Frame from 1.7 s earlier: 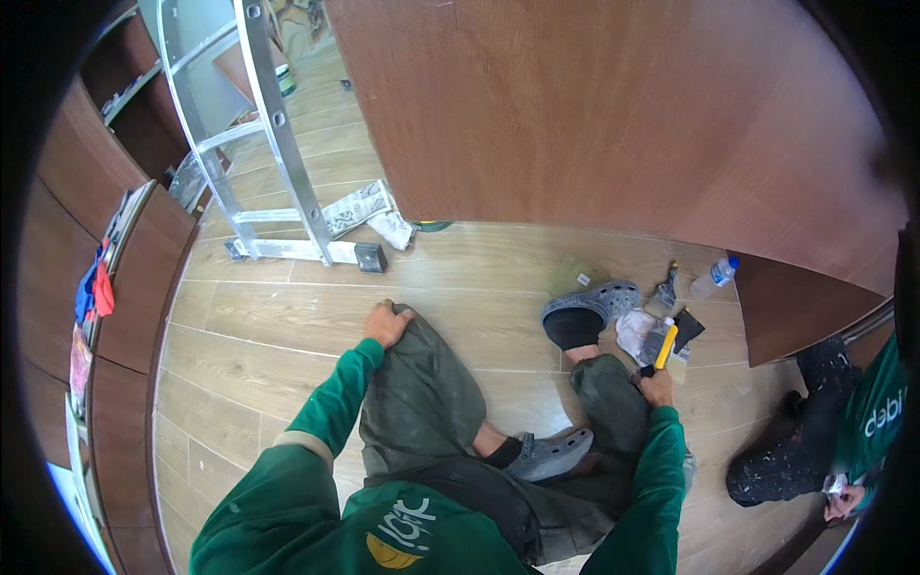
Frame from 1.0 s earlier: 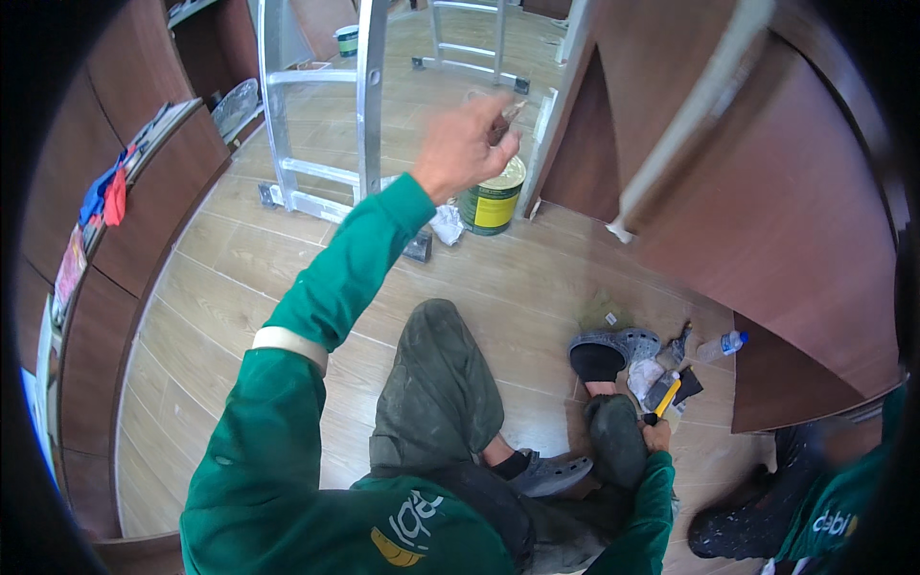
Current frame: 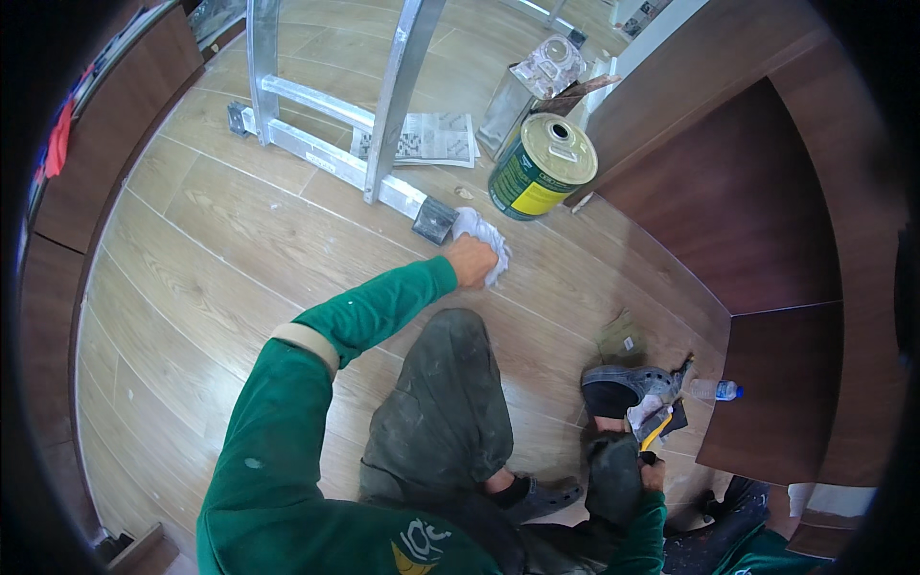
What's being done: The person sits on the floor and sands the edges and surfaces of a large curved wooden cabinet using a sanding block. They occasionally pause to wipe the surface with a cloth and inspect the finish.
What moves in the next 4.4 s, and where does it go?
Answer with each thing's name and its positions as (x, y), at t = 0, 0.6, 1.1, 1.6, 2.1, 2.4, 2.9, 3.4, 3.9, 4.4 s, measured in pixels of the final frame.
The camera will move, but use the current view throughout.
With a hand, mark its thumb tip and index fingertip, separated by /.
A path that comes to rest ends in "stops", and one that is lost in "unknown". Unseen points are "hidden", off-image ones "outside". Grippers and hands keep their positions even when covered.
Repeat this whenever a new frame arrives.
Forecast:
folded newspaper: (421, 139) (436, 140) (464, 123) (619, 76) (591, 131) (636, 168) (571, 156) (573, 138) (548, 161) (550, 169)
left hand: (483, 273)/(479, 261) (428, 170)/(424, 165) (458, 160)/(455, 154) (575, 134)/(577, 118) (634, 108)/(627, 105) (696, 89)/(691, 97) (605, 89)/(594, 76) (649, 111)/(645, 105) (591, 189)/(585, 178) (598, 223)/(599, 202)

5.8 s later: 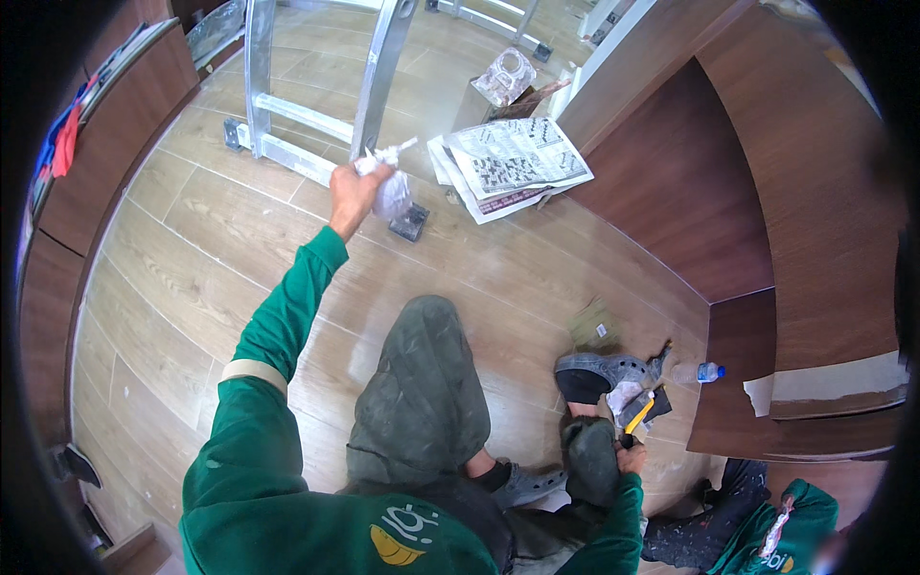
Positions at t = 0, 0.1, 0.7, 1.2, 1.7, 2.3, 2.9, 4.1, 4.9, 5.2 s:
white cloth rag: (385, 183) (390, 150) (493, 55) (504, 81) stops
folded newspaper: (510, 165) (510, 165) (510, 165) (510, 165) (510, 165) (510, 165) (510, 165) (510, 165) (527, 165) (527, 155)
wide paintbrush: (657, 362) (657, 362) (657, 362) (657, 362) (657, 362) (657, 362) (655, 355) (586, 337) (556, 294) (537, 263)
folded black sandpaper: (627, 441) (627, 442) (627, 446) (627, 438) (660, 471) (645, 422) hidden (605, 371) (600, 340) (579, 321)
left hand: (392, 167)/(384, 166) (398, 139)/(387, 135) (514, 77)/(498, 61) (500, 98)/(493, 78) (453, 307)/(443, 290) (420, 326)/(413, 273) (423, 375)/(384, 306) (429, 267)/(406, 244) (494, 131)/(497, 124) (488, 131)/(482, 126)
right hand: (615, 443)/(624, 438) (615, 443)/(624, 437) (615, 448)/(621, 443) (615, 441)/(628, 441) (647, 473)/(659, 465) (634, 425)/(647, 422) (638, 360)/(641, 359) (596, 364)/(596, 364) (576, 333)/(583, 335) (558, 305)/(567, 307)

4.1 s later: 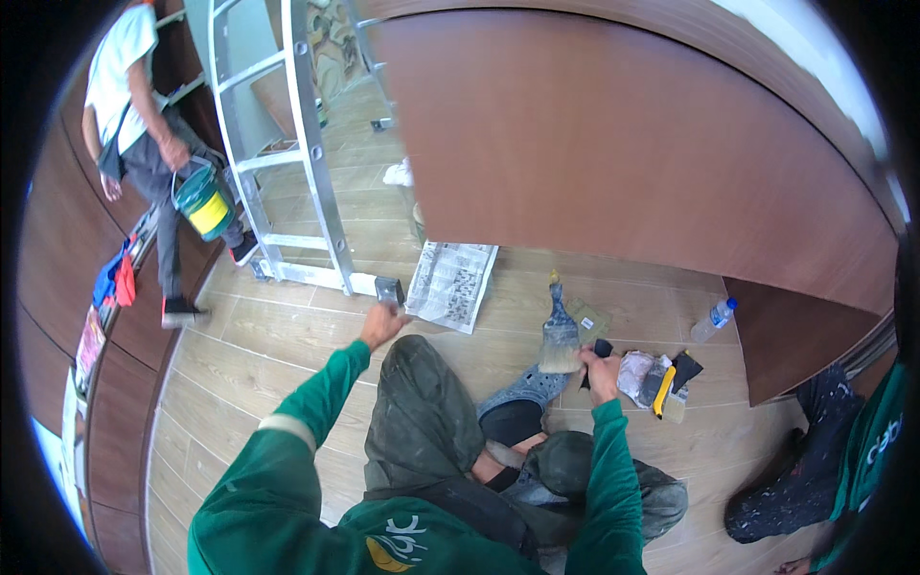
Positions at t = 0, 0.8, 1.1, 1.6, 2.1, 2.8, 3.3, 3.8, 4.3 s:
folded newspaper: (451, 285) (452, 218) (457, 212) (452, 220) (445, 228) stops
wide paintbrush: (559, 331) (493, 297) (467, 278) (483, 247) (458, 228) stops
folded black sandpaper: (597, 356) (550, 320) (521, 310) (537, 284) (510, 265) (633, 420) (641, 391) (647, 374) (444, 283)
small beige scrap: (409, 258) (409, 258) (409, 258) (409, 258) (409, 258) (401, 258) (397, 258) (445, 305) (446, 304)
left hand: (415, 320)/(398, 311) (431, 206)/(434, 200) (434, 209)/(432, 207) (447, 216)/(438, 215) (426, 220)/(426, 229) (425, 256)/(424, 257) (396, 256)/(403, 256) (433, 297)/(430, 293) (447, 357)/(442, 347)
right hand: (584, 353)/(585, 353) (528, 323)/(535, 322) (500, 305)/(509, 304) (519, 276)/(530, 271) (494, 254)/(501, 253) (624, 395)/(630, 393) (628, 374)/(632, 390) (610, 348)/(629, 349) (433, 282)/(485, 152)

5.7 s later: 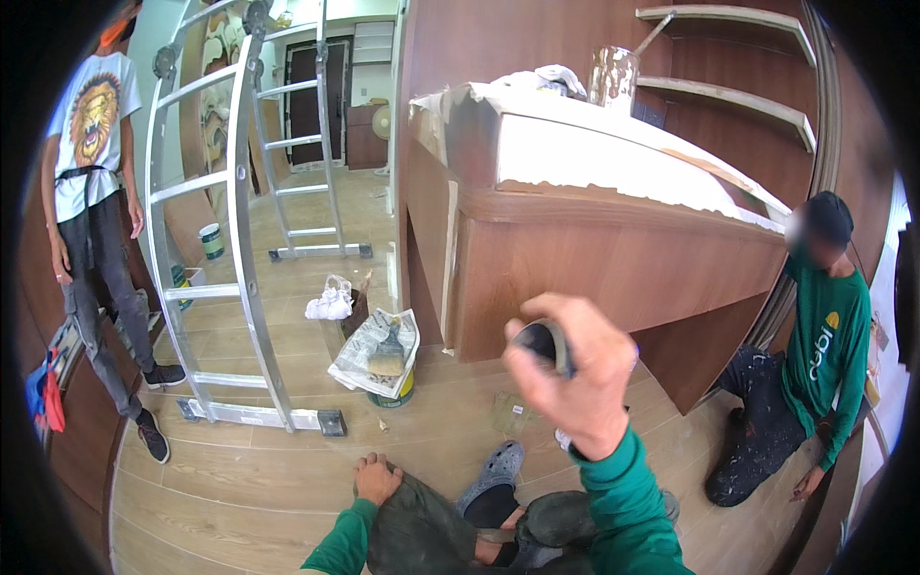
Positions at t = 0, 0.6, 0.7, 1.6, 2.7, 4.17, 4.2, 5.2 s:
folded black sandpaper: (543, 346) (546, 263) (538, 266) (631, 269) (668, 249) (711, 266) (709, 264) (657, 241)
right hand: (523, 329)/(534, 299) (523, 229)/(521, 198) (518, 231)/(517, 205) (612, 232)/(619, 214) (623, 226)/(640, 205) (688, 245)/(700, 225) (685, 241)/(697, 222) (626, 209)/(643, 199)

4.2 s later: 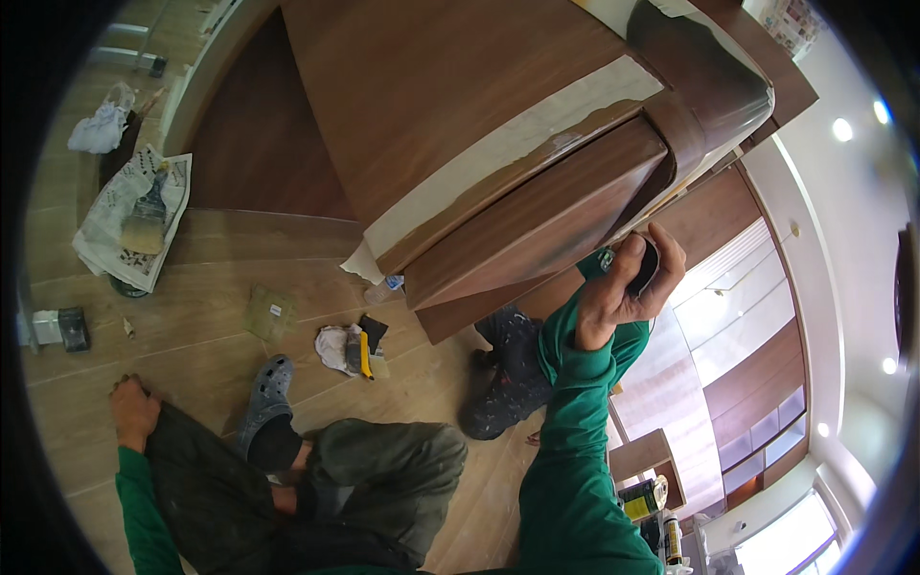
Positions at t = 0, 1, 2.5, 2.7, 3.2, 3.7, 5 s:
folded black sandpaper: (644, 264) (650, 236) (653, 276) (650, 239) (651, 241) (648, 229) (340, 391)
right hand: (634, 235)/(651, 228) (636, 189)/(659, 197) (634, 234)/(655, 237) (629, 198)/(658, 201) (637, 190)/(655, 196) (612, 167)/(659, 175) (323, 392)/(322, 385)

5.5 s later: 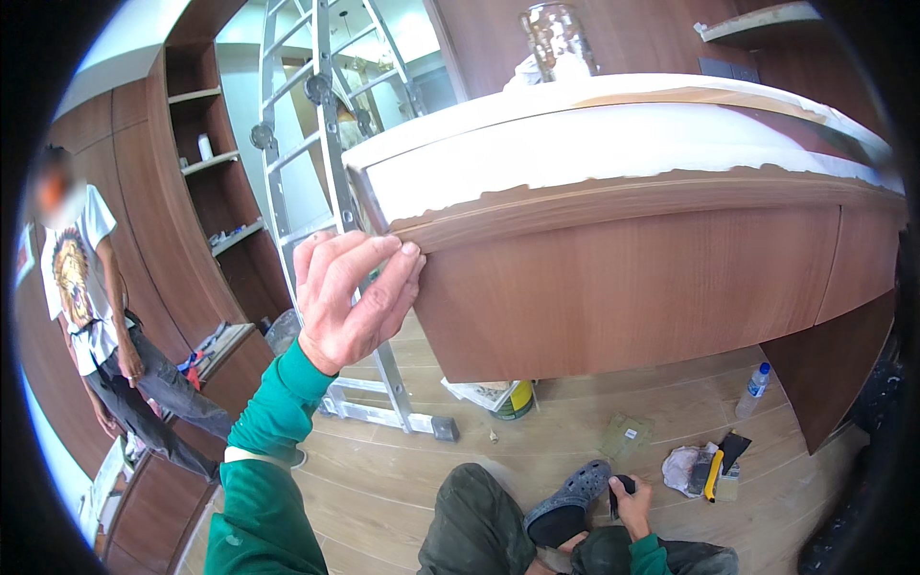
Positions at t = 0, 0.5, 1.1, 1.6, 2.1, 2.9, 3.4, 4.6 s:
left hand: (405, 265)/(417, 247) (557, 251)/(608, 216) (389, 282)/(407, 249) (400, 277)/(410, 245) (399, 261)/(401, 243) (542, 383)/(569, 275) (383, 379)/(339, 283) (383, 242)/(380, 220)
right hand: (611, 479)/(612, 482) (623, 476)/(622, 480) (633, 472)/(628, 487) (630, 474)/(636, 480) (630, 476)/(634, 485) stops

